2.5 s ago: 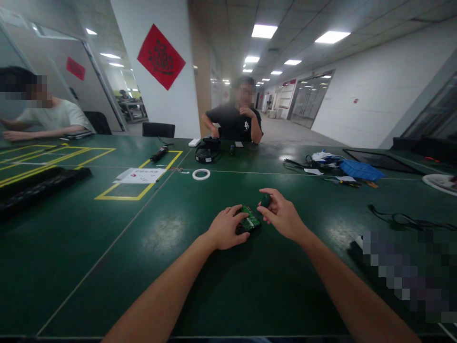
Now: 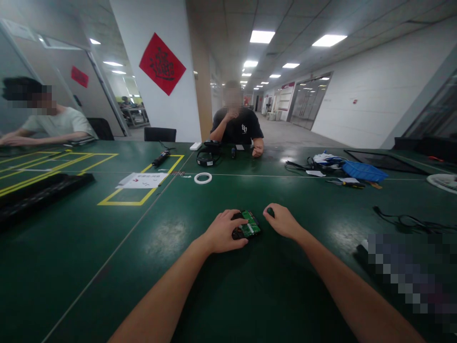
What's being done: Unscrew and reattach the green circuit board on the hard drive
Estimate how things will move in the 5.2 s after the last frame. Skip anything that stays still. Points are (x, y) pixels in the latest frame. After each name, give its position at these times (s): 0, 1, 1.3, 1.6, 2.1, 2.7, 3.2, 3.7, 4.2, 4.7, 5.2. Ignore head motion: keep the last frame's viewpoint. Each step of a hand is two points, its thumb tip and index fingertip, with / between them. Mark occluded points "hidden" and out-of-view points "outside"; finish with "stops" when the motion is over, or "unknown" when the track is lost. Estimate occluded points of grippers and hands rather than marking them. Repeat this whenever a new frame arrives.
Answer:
dark green-handled screwdriver: (271, 212) (261, 220) (264, 215) (287, 202) (274, 208) (270, 210) (267, 210) (265, 208) (266, 208) (266, 209) (263, 209)
right hand: (266, 211)/(266, 213) (255, 220)/(256, 223) (257, 216)/(259, 216) (288, 192)/(282, 197) (276, 197)/(269, 207) (276, 200)/(265, 208) (275, 199)/(263, 209) (270, 196)/(260, 206) (275, 194)/(261, 206) (272, 198)/(262, 206) (266, 200)/(265, 204)

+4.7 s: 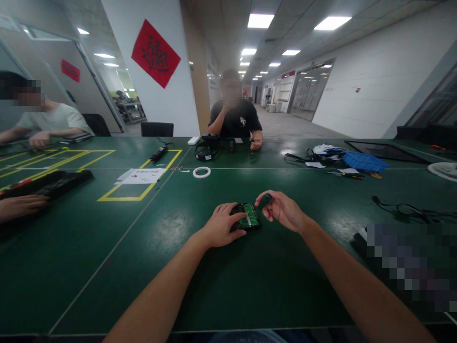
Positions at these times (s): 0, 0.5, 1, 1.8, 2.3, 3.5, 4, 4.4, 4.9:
right hand: (270, 190)/(260, 199) (264, 192)/(263, 197) (261, 196)/(258, 197) (266, 192)/(262, 196) (266, 193)/(260, 196) (266, 190)/(258, 201) (269, 195)/(260, 199) stops

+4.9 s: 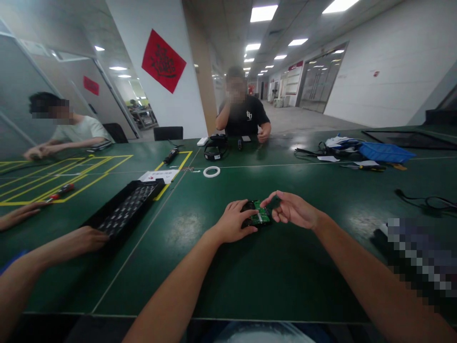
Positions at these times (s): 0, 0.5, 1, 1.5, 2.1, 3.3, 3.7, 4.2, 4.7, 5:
dark green-handled screwdriver: (273, 203) (272, 193) (288, 195) (277, 197) (269, 202) (285, 189) (284, 184) (279, 184) (277, 187) (275, 185)
right hand: (275, 192)/(268, 200) (266, 198)/(266, 192) (274, 192)/(281, 193) (273, 197)/(275, 197) (265, 202)/(265, 203) (279, 189)/(281, 186) (281, 188)/(284, 175) (274, 191)/(280, 177) (273, 192)/(276, 178) (272, 190)/(275, 175)

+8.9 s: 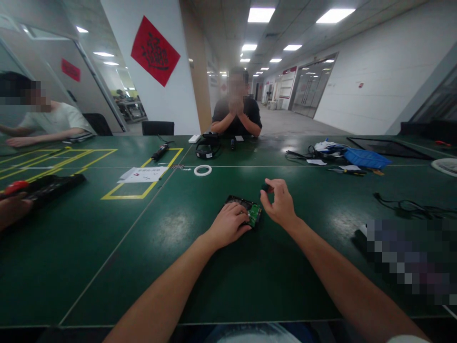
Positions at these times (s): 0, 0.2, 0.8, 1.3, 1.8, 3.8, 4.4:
dark green-handled screwdriver: (266, 188) (268, 186) (267, 189) (292, 205) (266, 227) hidden (235, 207)
black hard drive: (242, 212) (242, 211) (242, 211) (243, 212) (237, 206) (376, 194) (353, 185)
green circuit board: (254, 213) (254, 213) (254, 213) (253, 213) (247, 195) (366, 184) hidden
left hand: (251, 227)/(249, 222) (251, 229)/(250, 219) (250, 235)/(252, 216) (248, 230)/(256, 197) (251, 208)/(238, 189) (257, 230)/(254, 215) (239, 205)/(244, 202)
right hand: (263, 192)/(266, 180) (263, 191)/(269, 178) (264, 192)/(268, 181) (285, 205)/(289, 198) (264, 219)/(265, 208) (371, 179)/(374, 187) (350, 173)/(338, 180)

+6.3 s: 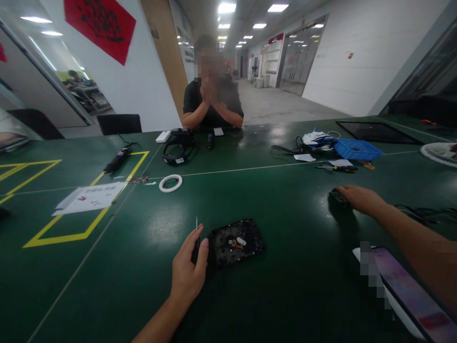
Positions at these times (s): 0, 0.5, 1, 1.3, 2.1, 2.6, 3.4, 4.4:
dark green-handled screwdriver: (196, 246) (194, 243) (191, 244) (194, 246) (197, 238) (206, 241) (179, 246) (173, 234)
black hard drive: (235, 242) (235, 242) (235, 242) (235, 242) (234, 241) (235, 246) (208, 253) (215, 228)
green circuit board: (338, 195) (361, 181) (336, 185) (323, 172) (298, 178) (298, 186) (299, 203) (260, 215)
left hand: (207, 244)/(205, 227) (202, 241)/(199, 227) (202, 240)/(205, 230) (216, 252)/(206, 232) (218, 257)/(209, 221) (226, 286)/(219, 228) (193, 279)/(194, 238) (189, 239)/(183, 220)
right hand: (352, 199)/(336, 190) (363, 189)/(367, 191) (336, 191)/(342, 195) (326, 179)/(329, 182) (306, 179)/(303, 179) unknown

